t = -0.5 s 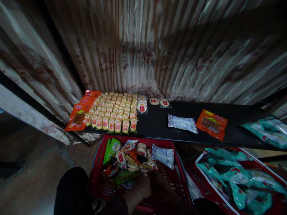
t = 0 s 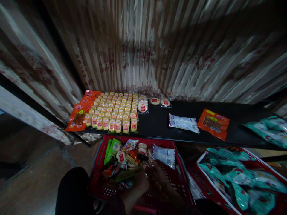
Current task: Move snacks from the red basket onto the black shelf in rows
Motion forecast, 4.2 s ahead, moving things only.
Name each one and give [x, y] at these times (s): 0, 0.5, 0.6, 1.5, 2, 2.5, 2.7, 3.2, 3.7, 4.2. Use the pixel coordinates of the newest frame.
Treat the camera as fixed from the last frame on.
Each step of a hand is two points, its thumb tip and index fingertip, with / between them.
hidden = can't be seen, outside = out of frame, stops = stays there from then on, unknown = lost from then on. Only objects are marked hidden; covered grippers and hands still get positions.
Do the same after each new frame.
round white wrapped cake with red label: [147, 171] [149, 157] [147, 156] [142, 152] [143, 168] [145, 162] [145, 160] [142, 161] [140, 161] [143, 161]
left hand: [146, 179]/[146, 169] [145, 161]/[145, 157] [143, 157]/[144, 155] [139, 156]/[139, 154] [139, 164]/[143, 161] [140, 161]/[139, 160] [141, 161]/[140, 158] [137, 156]/[138, 152] [136, 152]/[137, 154] [137, 155]/[137, 154]

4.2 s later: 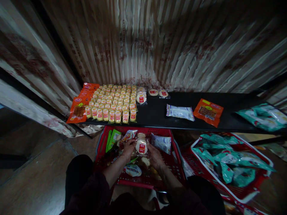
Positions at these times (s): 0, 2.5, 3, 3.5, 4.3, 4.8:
round white wrapped cake with red label: [142, 147] [144, 146] [136, 145] [138, 148] [140, 151] [138, 149]
left hand: [137, 143]/[136, 142] [145, 149]/[142, 144] [136, 144]/[136, 143] [136, 146]/[138, 145] [140, 149]/[140, 147] [137, 145]/[137, 146]
right hand: [147, 144]/[145, 144] [144, 152]/[145, 145] [143, 157]/[142, 147] [144, 149]/[143, 146] [146, 145]/[144, 145] [141, 151]/[140, 146]

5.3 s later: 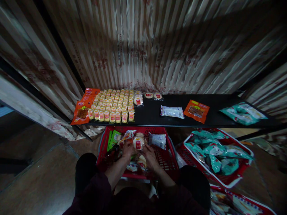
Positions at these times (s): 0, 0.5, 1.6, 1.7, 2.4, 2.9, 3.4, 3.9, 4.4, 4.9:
round white wrapped cake with red label: [138, 143] [138, 141] [139, 140] [138, 141] [140, 143] [142, 141] [145, 136] [143, 132] [146, 128] [147, 124]
right hand: [143, 145]/[141, 143] [141, 147]/[141, 144] [143, 148]/[144, 142] [143, 148]/[144, 143] [146, 143]/[145, 141] [147, 141]/[146, 138] [150, 137]/[149, 135] [149, 136]/[150, 130] [150, 132]/[150, 127] [151, 127]/[151, 123]

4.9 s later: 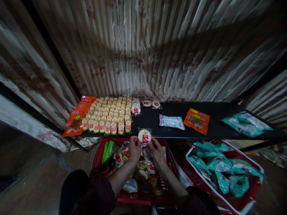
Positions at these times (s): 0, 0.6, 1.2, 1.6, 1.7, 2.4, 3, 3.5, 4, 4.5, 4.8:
round white wrapped cake with red label: [144, 136] [144, 144] [144, 146] [144, 145] [143, 144] [143, 142] [145, 139] [145, 135] [145, 131] [144, 129] [146, 127]
left hand: [138, 142]/[138, 139] [139, 150]/[138, 147] [138, 152]/[138, 149] [137, 151]/[137, 148] [137, 151]/[137, 148] [137, 147]/[136, 145] [139, 145]/[139, 142] [139, 141]/[139, 138] [139, 138]/[140, 133] [139, 136]/[140, 131] [140, 133]/[139, 128]
right hand: [148, 141]/[149, 135] [150, 148]/[149, 142] [149, 150]/[150, 144] [149, 149]/[149, 144] [149, 149]/[149, 143] [147, 147]/[149, 141] [149, 144]/[150, 138] [148, 139]/[150, 134] [147, 137]/[150, 130] [148, 136]/[150, 128] [148, 133]/[150, 126]

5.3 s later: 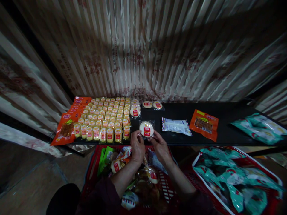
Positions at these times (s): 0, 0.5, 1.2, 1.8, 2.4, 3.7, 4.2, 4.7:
round white wrapped cake with red label: [146, 129] [144, 124] [141, 119] [138, 116] [136, 116] stops
left hand: [139, 137]/[141, 132] [139, 132]/[140, 127] [142, 131]/[140, 120] [140, 127]/[137, 118] [140, 128]/[137, 118] [140, 129]/[137, 118] [141, 128]/[138, 117] [139, 127]/[137, 117]
right hand: [149, 136]/[151, 129] [149, 127]/[149, 126] [144, 122]/[145, 121] [142, 120]/[142, 119] [141, 121]/[141, 119] [139, 114]/[140, 114] stops

